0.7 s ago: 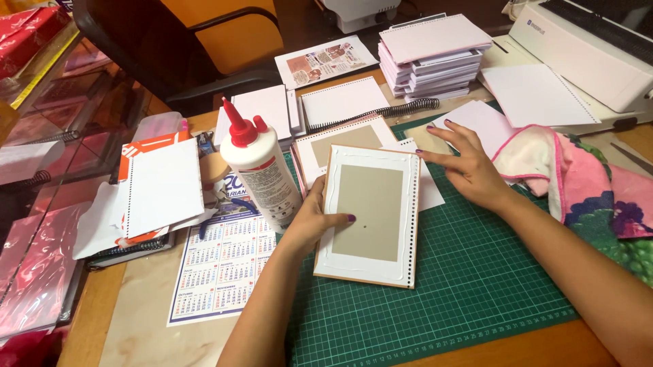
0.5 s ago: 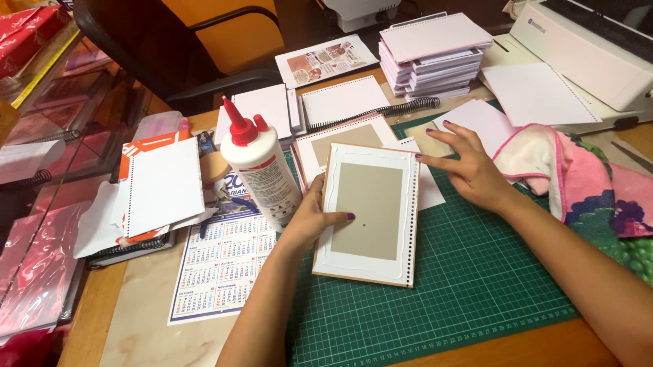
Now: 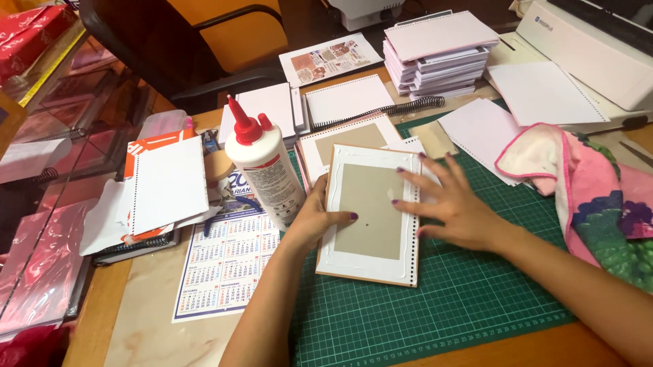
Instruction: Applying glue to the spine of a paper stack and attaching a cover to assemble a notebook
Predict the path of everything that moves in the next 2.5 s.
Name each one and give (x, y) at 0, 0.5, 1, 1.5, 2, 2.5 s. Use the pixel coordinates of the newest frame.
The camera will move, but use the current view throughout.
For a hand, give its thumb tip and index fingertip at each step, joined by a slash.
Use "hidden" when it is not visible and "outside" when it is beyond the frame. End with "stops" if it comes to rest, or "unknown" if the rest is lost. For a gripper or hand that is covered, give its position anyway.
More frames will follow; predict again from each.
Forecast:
right hand: (414, 236)/(391, 206) (438, 189)/(424, 161) (441, 204)/(421, 178) (438, 218)/(415, 194) (448, 242)/(415, 220) (447, 249)/(414, 210)

